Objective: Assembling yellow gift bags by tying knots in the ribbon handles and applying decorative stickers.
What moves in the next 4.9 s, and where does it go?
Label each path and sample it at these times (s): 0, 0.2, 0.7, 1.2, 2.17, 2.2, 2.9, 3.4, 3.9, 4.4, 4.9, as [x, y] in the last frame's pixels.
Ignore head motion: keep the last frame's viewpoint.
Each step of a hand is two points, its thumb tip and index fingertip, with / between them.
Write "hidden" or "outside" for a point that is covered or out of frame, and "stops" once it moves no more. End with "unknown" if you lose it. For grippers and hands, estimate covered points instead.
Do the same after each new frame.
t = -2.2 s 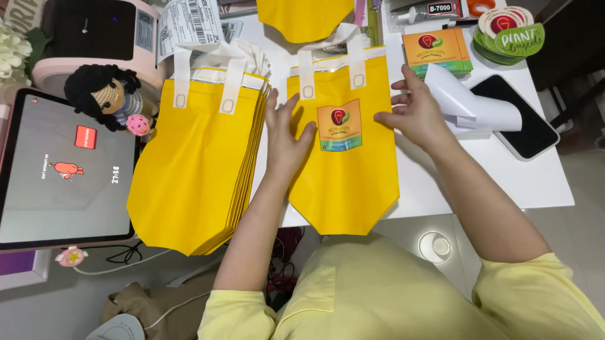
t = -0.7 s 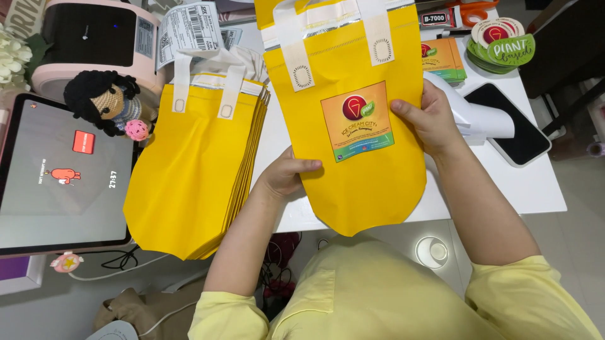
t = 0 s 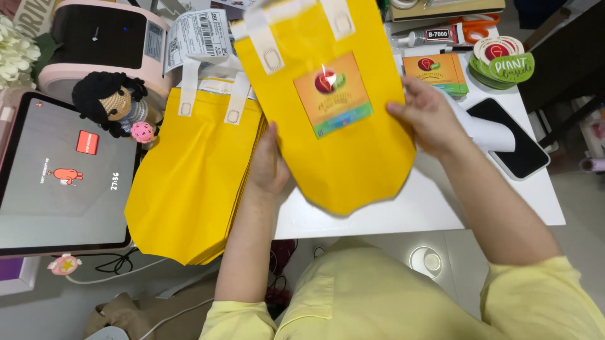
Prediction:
yellow gift bag with white handles: [331, 99] [319, 33] [313, 6] [312, 22] stops
yellow gift bag with white handles: [194, 175] [194, 175] [194, 175] [194, 175] [307, 136] [321, 139] [355, 166] [352, 166] stops
bunch of white backing papers: [487, 132] [487, 132] [487, 132] [487, 132] [487, 132] [487, 132] [487, 132] [487, 132] [487, 132] [459, 126] [435, 96]
left hand: [282, 122]/[297, 103] [268, 112]/[284, 108] [305, 125]/[307, 119] [312, 138]/[306, 136] [378, 287]/[375, 273] [369, 273]/[369, 262] [349, 172]/[349, 139] [342, 170]/[349, 136] [346, 165]/[348, 123] [394, 151]/[402, 117] [420, 106]/[421, 88]
right hand: [386, 106]/[386, 79] [373, 19]/outside outside [240, 97]/[262, 89] [347, 42]/[338, 30] [354, 51]/[346, 42] [433, 84]/[435, 61] [416, 92]/[428, 74] [453, 113]/[437, 81] [472, 142]/[458, 116] [520, 99]/[531, 74]

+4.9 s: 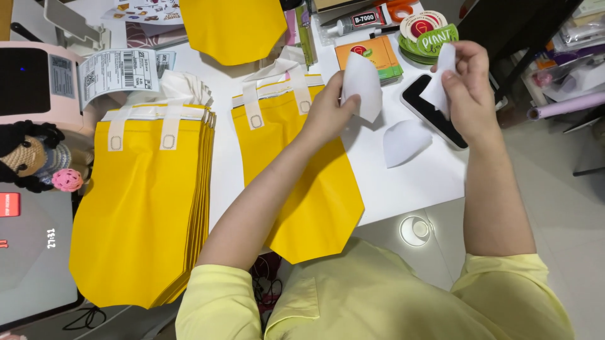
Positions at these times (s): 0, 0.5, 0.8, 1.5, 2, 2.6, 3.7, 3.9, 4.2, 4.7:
bunch of white backing papers: [363, 87] [378, 97] [381, 97] [372, 105] [390, 127] [393, 111] [394, 98] stops
left hand: [355, 98]/[354, 79] [360, 104]/[360, 83] [377, 103]/[375, 91] [359, 100]/[353, 101] [377, 109]/[374, 101] [370, 113]/[383, 82] [378, 96]/[378, 84] [376, 96]/[374, 75] [375, 91]/[374, 79] [384, 92]/[379, 79]
right hand: [443, 76]/[448, 50] [384, 104]/[388, 63] [381, 104]/[399, 53] [400, 139]/[412, 75] [398, 120]/[403, 118] [407, 96]/[408, 72] [403, 99]/[402, 88] [400, 98]/[410, 86] [402, 98]/[412, 61] [396, 105]/[416, 55]

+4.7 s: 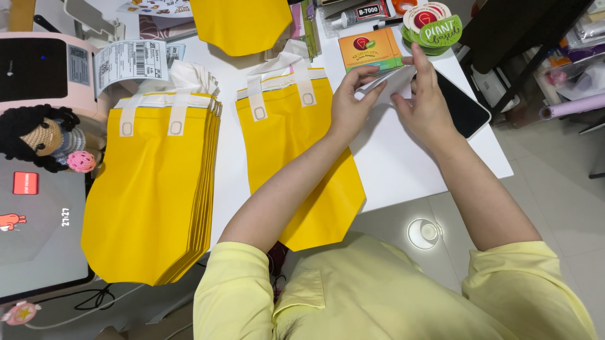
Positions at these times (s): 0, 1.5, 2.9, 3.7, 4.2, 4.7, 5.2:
square orange logo sticker: [370, 50] [370, 50] [291, 79] [308, 124] [310, 125] [309, 122] [312, 118]
bunch of white backing papers: [389, 83] [388, 94] [381, 93] stops
black smartphone in white case: [459, 106] [439, 96] [427, 95] stops
left hand: [383, 83]/[378, 70] [383, 103]/[365, 77] [273, 76]/[267, 58] [300, 105]/[302, 100] [304, 107]/[303, 106] stops
right hand: [395, 96]/[415, 45] [421, 111]/[457, 68] [291, 118]/[280, 102] [314, 110]/[312, 106] stops

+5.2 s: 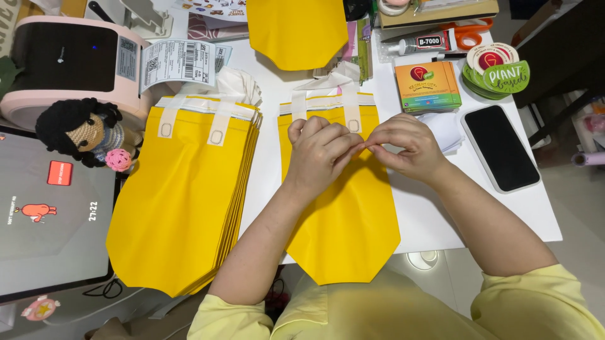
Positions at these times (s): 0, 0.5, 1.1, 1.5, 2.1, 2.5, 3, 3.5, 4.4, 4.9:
square orange logo sticker: [363, 151] [365, 150] [367, 152] [367, 162] [384, 136] [349, 144] [342, 157] [341, 169] [331, 169] [334, 168]
white sticker backing sheet: hidden hidden hidden hidden [448, 91] [440, 117] [430, 139] stops
left hand: [362, 143]/[360, 142] [362, 145]/[360, 143] [366, 150]/[364, 144] [373, 162]/[375, 156] [348, 149]/[347, 151] [323, 123]/[320, 110] [334, 133]/[342, 120] [336, 152]/[335, 106] [305, 160]/[315, 167] [314, 170]/[310, 169]
right hand: [369, 145]/[367, 145] [368, 146]/[368, 147] [371, 145]/[371, 148] [378, 145]/[378, 148] [495, 78]/[493, 77] [478, 122]/[471, 118] [458, 134]/[476, 146] [357, 149]/[361, 149] [339, 165]/[339, 154] [346, 166]/[357, 133]

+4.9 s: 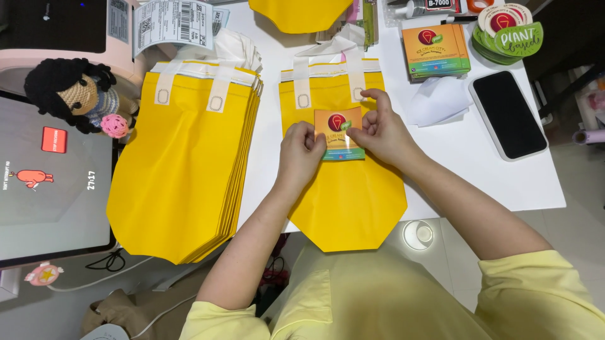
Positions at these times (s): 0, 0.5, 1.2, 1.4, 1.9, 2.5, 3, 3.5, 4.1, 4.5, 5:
left hand: [319, 136]/[315, 135] [319, 137]/[317, 125] [325, 138]/[329, 133] [330, 140]/[328, 133] [328, 148]/[339, 130] [322, 142]/[333, 126] [330, 153]/[320, 117] [329, 153]/[314, 116] [319, 141]/[315, 117] [320, 141]/[312, 115] [301, 132]/[281, 104]
right hand: [352, 131]/[364, 97] [351, 131]/[361, 107] [351, 133]/[355, 112] [351, 132]/[354, 105] [341, 147]/[342, 126] [352, 144]/[346, 124] [353, 158]/[347, 124] [324, 169]/[317, 140] [345, 139]/[342, 116] [363, 130]/[347, 111] [374, 139]/[397, 101]

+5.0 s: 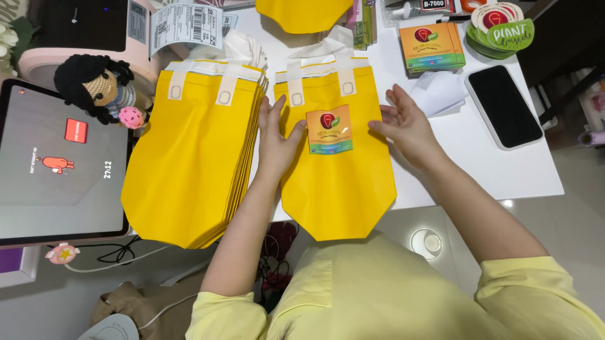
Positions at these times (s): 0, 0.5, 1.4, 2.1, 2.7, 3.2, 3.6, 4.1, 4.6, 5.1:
yellow gift bag with white handles: [334, 149] [343, 130] [348, 117] [339, 135] [321, 90] [312, 72] [302, 18] outside outside outside
square orange logo sticker: [329, 129] [342, 126] [351, 117] [346, 132] [322, 79] [315, 66] outside outside hidden hidden
left hand: [302, 122]/[283, 97] [324, 128]/[284, 92] [316, 124]/[323, 97] [308, 135]/[314, 102] [299, 117]/[301, 89] [257, 102]/[278, 78] [293, 101]/[300, 88] [302, 107]/[308, 96] [333, 147]/[325, 154] [334, 156]/[325, 164]
right hand: [370, 126]/[393, 92] [375, 103]/[376, 75] [373, 77]/[369, 71] [365, 91]/[358, 88] [377, 107]/[374, 83] [379, 94]/[381, 68] unknown

